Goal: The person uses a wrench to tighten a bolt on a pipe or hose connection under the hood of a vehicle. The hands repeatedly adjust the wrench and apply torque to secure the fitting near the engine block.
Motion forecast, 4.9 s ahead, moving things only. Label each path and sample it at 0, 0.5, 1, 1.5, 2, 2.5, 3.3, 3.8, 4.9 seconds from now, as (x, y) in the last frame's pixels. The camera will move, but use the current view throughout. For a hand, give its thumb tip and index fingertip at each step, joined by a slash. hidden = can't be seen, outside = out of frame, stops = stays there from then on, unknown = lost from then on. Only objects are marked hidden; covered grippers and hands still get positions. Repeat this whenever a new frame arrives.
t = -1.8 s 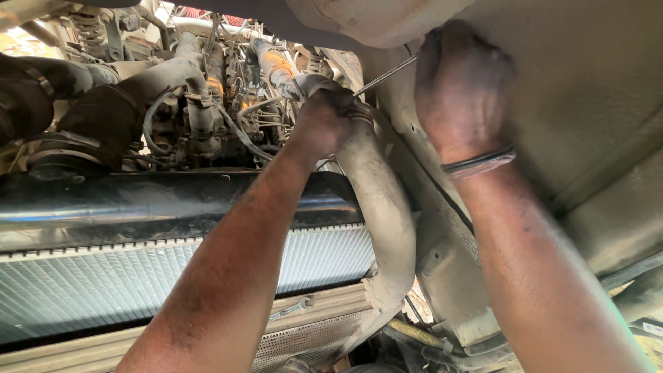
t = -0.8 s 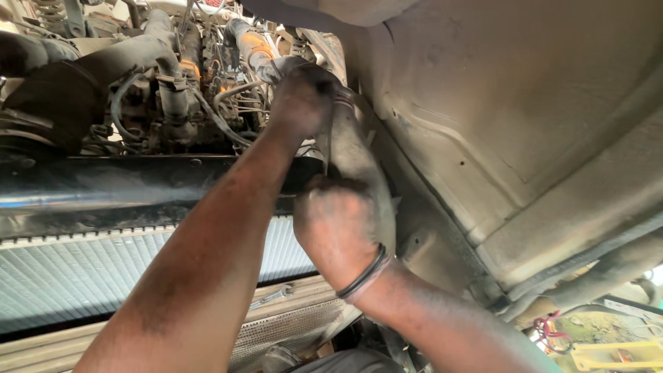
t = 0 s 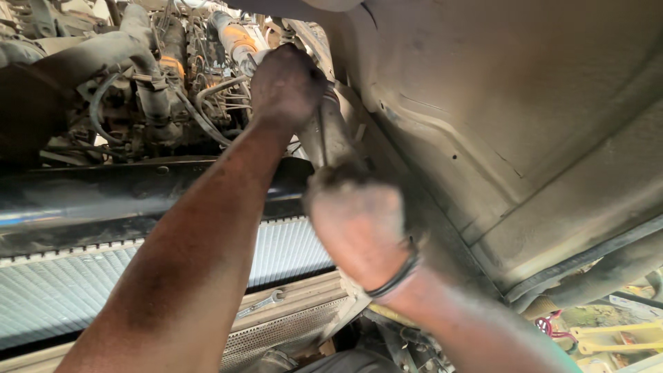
long steel ring wrench: (322, 142) (346, 134) (371, 57) (363, 88) (333, 131) (319, 134) (319, 140) (340, 141) hidden
left hand: (318, 77)/(311, 78) (319, 68)/(313, 71) (309, 88)/(322, 82) (310, 89)/(327, 82) (309, 87)/(327, 80) (314, 79)/(322, 75) (324, 81)/(313, 81) (314, 71)/(304, 77) (340, 43)/(331, 53)
right hand: (320, 194)/(330, 192) (353, 166)/(368, 174) (398, 33)/(410, 43) (382, 93)/(396, 109) (318, 174)/(336, 175) (300, 195)/(303, 208) (316, 180)/(326, 177) (330, 175)/(357, 195) (338, 98)/(331, 89)

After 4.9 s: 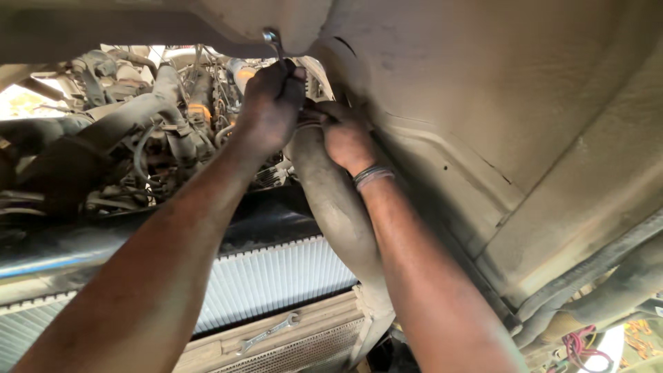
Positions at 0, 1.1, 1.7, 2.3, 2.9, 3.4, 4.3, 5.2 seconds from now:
shorter steel ring wrench: (280, 57) (326, 68) (317, 104) (307, 145) (309, 142) (305, 140) (273, 103) (268, 97)
left hand: (301, 68)/(297, 78) (335, 84)/(324, 85) (350, 109)/(344, 125) (315, 201)/(317, 172) (308, 200)/(317, 166) (307, 183)/(312, 168) (288, 107)/(276, 131) (295, 102)/(279, 137)
right hand: (325, 116)/(318, 109) (327, 118)/(320, 113) (337, 114)/(319, 114) (335, 114)/(327, 101) (329, 120)/(322, 107) (330, 124)/(322, 106) (297, 94)/(315, 103) (294, 104)/(314, 115)

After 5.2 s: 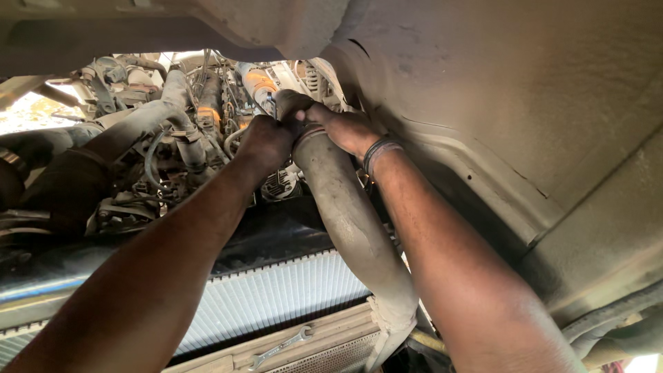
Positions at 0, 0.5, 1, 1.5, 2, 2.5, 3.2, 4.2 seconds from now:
long steel ring wrench: hidden hidden hidden hidden (377, 91) (373, 84) (368, 110) (335, 167)
shorter steel ring wrench: (275, 109) (277, 107) (290, 92) (295, 105) hidden hidden (262, 114) hidden
left hand: (302, 113)/(287, 148) (306, 109)/(283, 141) (316, 104)/(293, 105) (315, 108)/(292, 115) (326, 104)/(339, 93) (321, 121)/(332, 106) (323, 126)/(335, 116) (319, 116)/(330, 110)
right hand: (301, 116)/(322, 124) (311, 110)/(319, 123) (317, 113)/(320, 118) (354, 122)/(362, 106) (419, 74)/(405, 75) (406, 55)/(399, 63) (395, 90)/(400, 93) (332, 194)/(361, 225)

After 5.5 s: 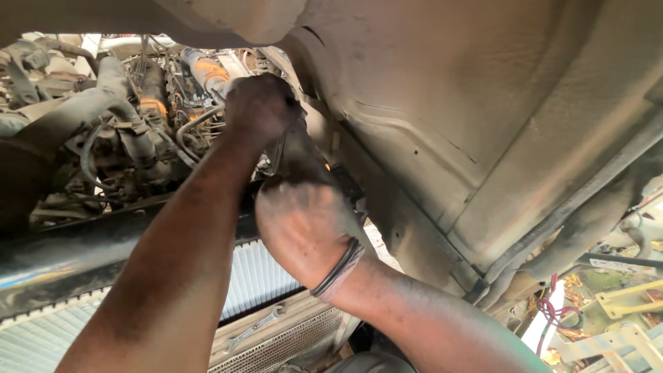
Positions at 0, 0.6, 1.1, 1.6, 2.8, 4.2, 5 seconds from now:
long steel ring wrench: (280, 155) (282, 153) (285, 151) (329, 95) (333, 80) (286, 153) (343, 87)
left hand: (302, 115)/(289, 102) (294, 100)/(293, 101) (288, 96)/(279, 96) (275, 98)/(288, 93) (284, 106)/(298, 95) (305, 96)/(299, 91) (285, 100)/(291, 99)
right hand: (276, 211)/(280, 215) (278, 199)/(278, 187) (284, 196)/(286, 194) (359, 80)/(371, 85) (369, 56)/(371, 68) (274, 203)/(277, 209) (380, 68)/(388, 64)

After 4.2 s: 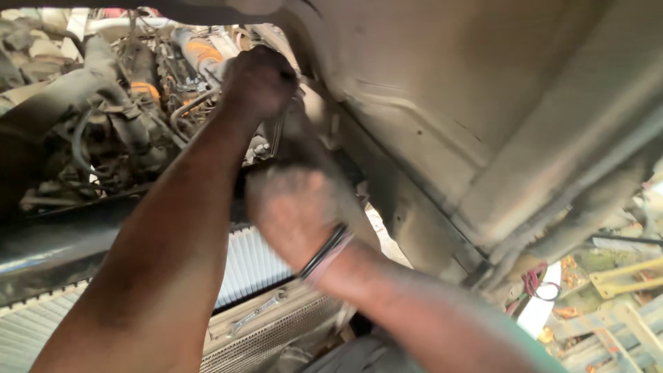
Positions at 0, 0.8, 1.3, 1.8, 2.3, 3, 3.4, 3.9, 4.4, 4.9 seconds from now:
long steel ring wrench: (278, 138) (335, 68) (336, 60) (335, 61) (339, 54) (334, 69) (322, 92) (259, 143) (284, 136) (282, 135)
left hand: (296, 80)/(290, 74) (275, 84)/(281, 83) (283, 90)/(289, 79) (284, 91)/(293, 91) (284, 91)/(295, 82) (285, 90)/(291, 83) (281, 85)/(289, 82) (285, 84)/(285, 73) (288, 91)/(280, 85) (289, 84)/(277, 73)
right hand: (266, 190)/(270, 196) (374, 46)/(382, 43) (375, 31)/(384, 41) (378, 25)/(387, 36) (384, 24)/(387, 33) (374, 46)/(382, 48) (345, 93)/(365, 109) (244, 195)/(250, 197) (278, 188)/(287, 182) (278, 181)/(274, 165)

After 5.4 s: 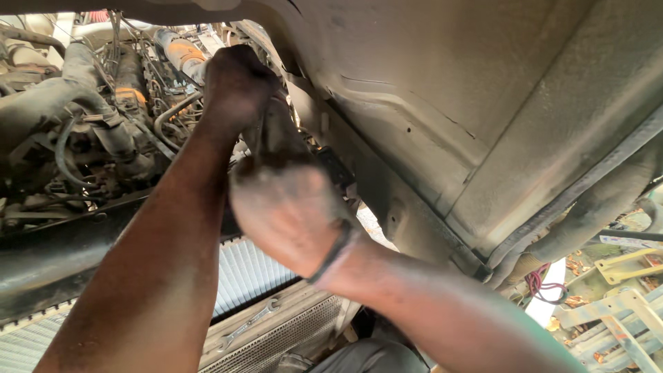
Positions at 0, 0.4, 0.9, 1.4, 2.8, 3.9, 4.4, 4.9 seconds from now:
long steel ring wrench: (260, 135) (259, 137) (253, 137) (314, 62) (281, 101) (253, 138) hidden hidden
left hand: (277, 79)/(265, 78) (272, 81)/(264, 78) (258, 74)/(264, 67) (257, 79)/(268, 70) (259, 91)/(268, 81) (268, 90)/(263, 85) (265, 98)/(253, 86) (250, 105)/(239, 97)
right hand: (254, 195)/(253, 192) (252, 193)/(251, 181) (246, 184)/(243, 173) (350, 37)/(360, 50) (301, 149)/(308, 162) (241, 184)/(255, 197) (264, 183)/(280, 199) unknown

